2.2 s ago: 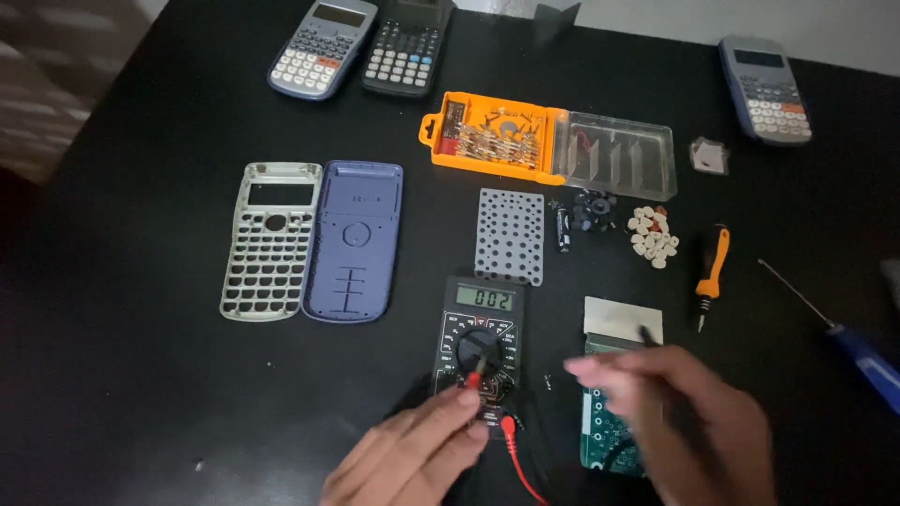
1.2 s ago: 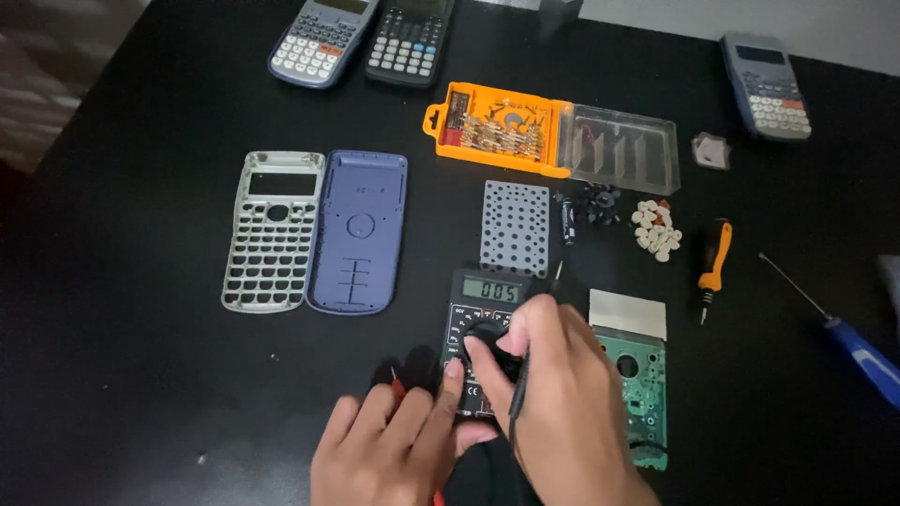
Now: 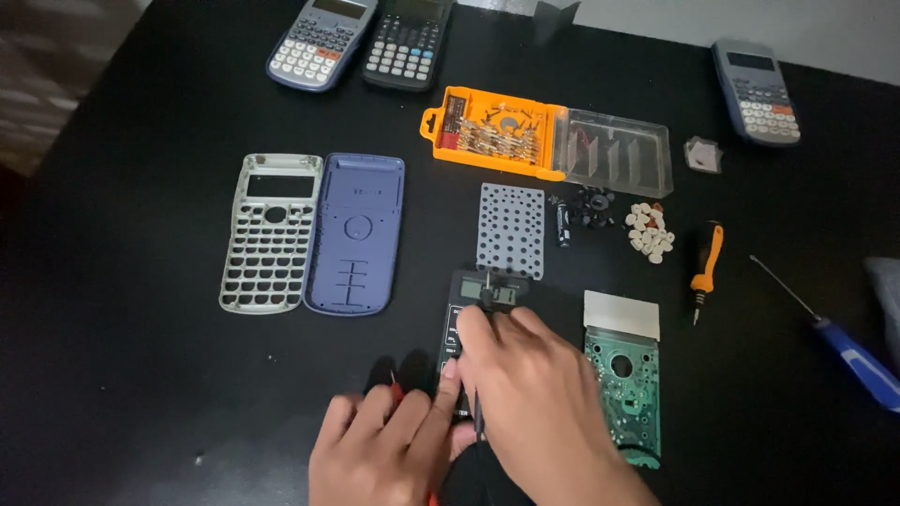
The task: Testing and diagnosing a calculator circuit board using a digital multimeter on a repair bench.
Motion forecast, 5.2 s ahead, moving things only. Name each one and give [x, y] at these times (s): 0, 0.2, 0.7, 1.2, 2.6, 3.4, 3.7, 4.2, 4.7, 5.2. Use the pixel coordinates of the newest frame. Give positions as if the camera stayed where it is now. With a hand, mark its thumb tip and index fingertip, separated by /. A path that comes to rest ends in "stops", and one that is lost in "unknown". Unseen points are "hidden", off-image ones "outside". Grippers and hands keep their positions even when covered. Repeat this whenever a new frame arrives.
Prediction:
black digital multimeter: [478, 340] [478, 341] [478, 342] [484, 350] stops
red test probe: [412, 433] [413, 434] [410, 434] [411, 439] [410, 435] [416, 436] [413, 426] [571, 432] [646, 421] [616, 413]
black test probe: [480, 377] [471, 375] [475, 363] [564, 378] [556, 374] [757, 393] [742, 397] [731, 395] [731, 424] [724, 425]
left hand: [477, 423]/[455, 379] [471, 416]/[453, 384] [449, 409]/[453, 380] [491, 431]/[454, 378] [491, 432]/[455, 377] [488, 435]/[458, 371] [448, 442]/[442, 389] [598, 455]/[622, 366] outside/[647, 412] [679, 458]/[636, 405]
right hand: [462, 361]/[482, 367] [462, 363]/[479, 361] [470, 337]/[492, 344] [495, 358]/[553, 370] [479, 354]/[526, 358] [670, 416]/[721, 332] outside/[723, 368] [700, 387]/[689, 346] [659, 394]/[668, 371] [660, 394]/[667, 371]

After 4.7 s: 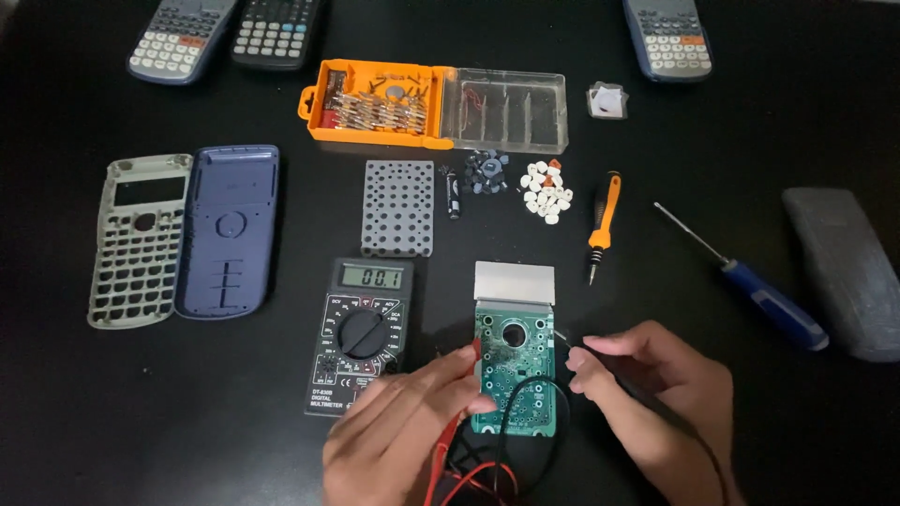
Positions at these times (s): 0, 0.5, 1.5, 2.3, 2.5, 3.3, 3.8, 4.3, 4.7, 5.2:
left hand: outside/[493, 388] [496, 436]/[489, 380] [499, 446]/[484, 381] [498, 468]/[483, 381] [503, 454]/[481, 379] [497, 425]/[485, 380] stops
right hand: [557, 360]/[567, 335] [557, 360]/[566, 335] [558, 362]/[562, 338] [564, 369]/[567, 347] [562, 371]/[563, 346] [561, 370]/[565, 346] [564, 373]/[563, 346] [563, 379]/[559, 352] stops

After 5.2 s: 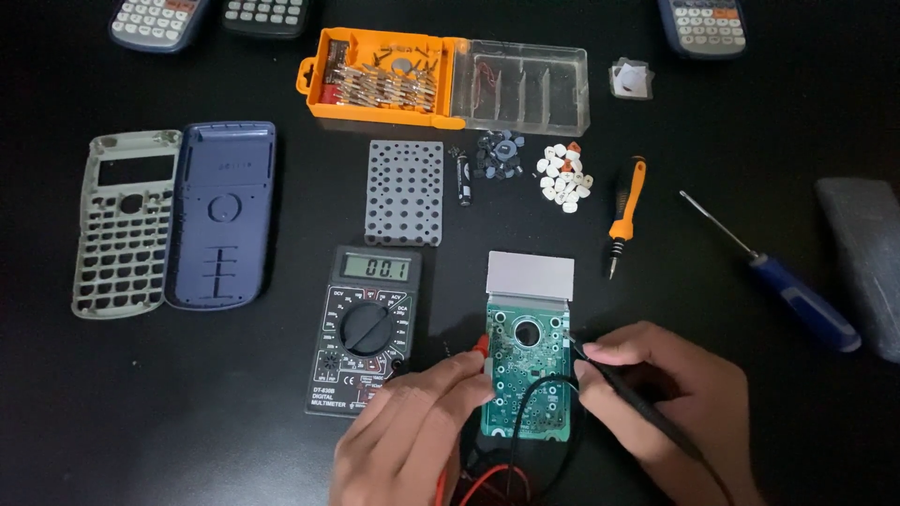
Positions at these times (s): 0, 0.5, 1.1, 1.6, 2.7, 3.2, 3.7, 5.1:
red test probe: [464, 398] [465, 395] [465, 397] [470, 395] [475, 380] [479, 369] [474, 375] [473, 374]
left hand: [512, 440]/[500, 381] [516, 445]/[502, 381] [507, 428]/[498, 386] [513, 415]/[505, 387] [509, 381]/[516, 377] [421, 387]/[473, 357] [505, 418]/[503, 371] [506, 408]/[503, 371]
right hand: [579, 378]/[574, 351] [574, 377]/[571, 352] [579, 374]/[575, 353] [577, 372]/[574, 351] [581, 368]/[582, 350] [618, 399]/[594, 347] [578, 358]/[577, 344] [573, 361]/[580, 340]

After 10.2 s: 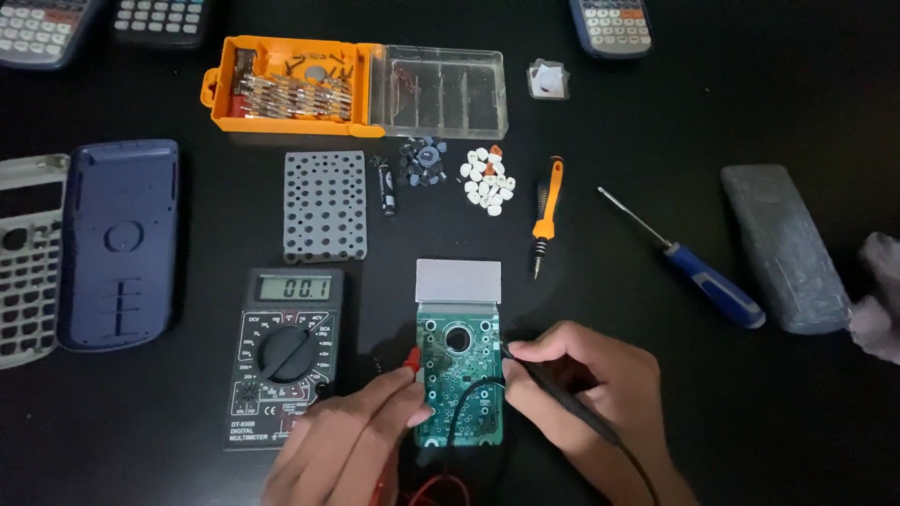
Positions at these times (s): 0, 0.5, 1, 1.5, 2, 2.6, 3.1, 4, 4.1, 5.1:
black test probe: [562, 395] [557, 391] [563, 390] [562, 388] [567, 386] [569, 387] [567, 381] [576, 368] [573, 373] [560, 391]
right hand: [499, 376]/[505, 359] [503, 380]/[503, 361] [503, 376]/[504, 363] [506, 372]/[508, 358] [510, 371]/[512, 355] [507, 364]/[510, 346] [505, 350]/[507, 325] [522, 341]/[510, 306] [520, 343]/[504, 307] [504, 370]/[511, 348]

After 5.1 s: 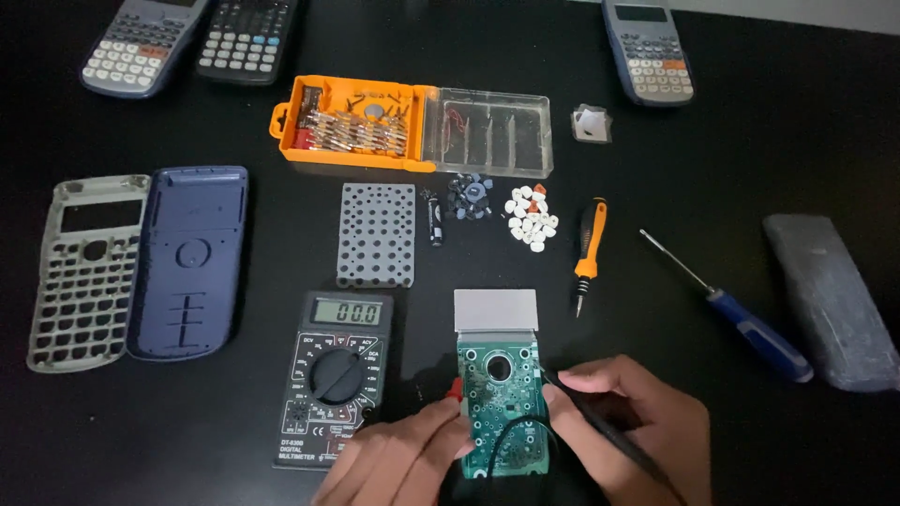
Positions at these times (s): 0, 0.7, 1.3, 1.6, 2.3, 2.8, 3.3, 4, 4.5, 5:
black digital multimeter: [336, 378] [336, 378] [336, 378] [336, 378] [336, 378] [336, 378] [336, 378] [336, 378] [335, 374] [296, 387]
red test probe: [444, 424] [445, 422] [443, 421] [436, 435] outside [665, 476] [714, 464] [692, 429] [634, 379] [624, 376]
black test probe: [602, 426] [596, 424] [600, 425] [670, 417] outside [690, 492] [740, 479] [722, 437] [653, 385] [613, 382]
left hand: [466, 465]/[485, 426] [472, 460]/[483, 421] [469, 459]/[479, 421] [461, 464]/[470, 438] outside outside outside/[347, 442] [372, 473]/[350, 437] [411, 442]/[309, 371] [352, 452]/[215, 385]
right hand: [544, 401]/[552, 379] [542, 397]/[546, 373] [547, 398]/[553, 373] [626, 403]/[646, 360] [683, 484]/[600, 450] [685, 500]/[648, 432] [715, 463]/[672, 423] [692, 429]/[688, 376] [632, 388]/[672, 327] [609, 394]/[641, 338]

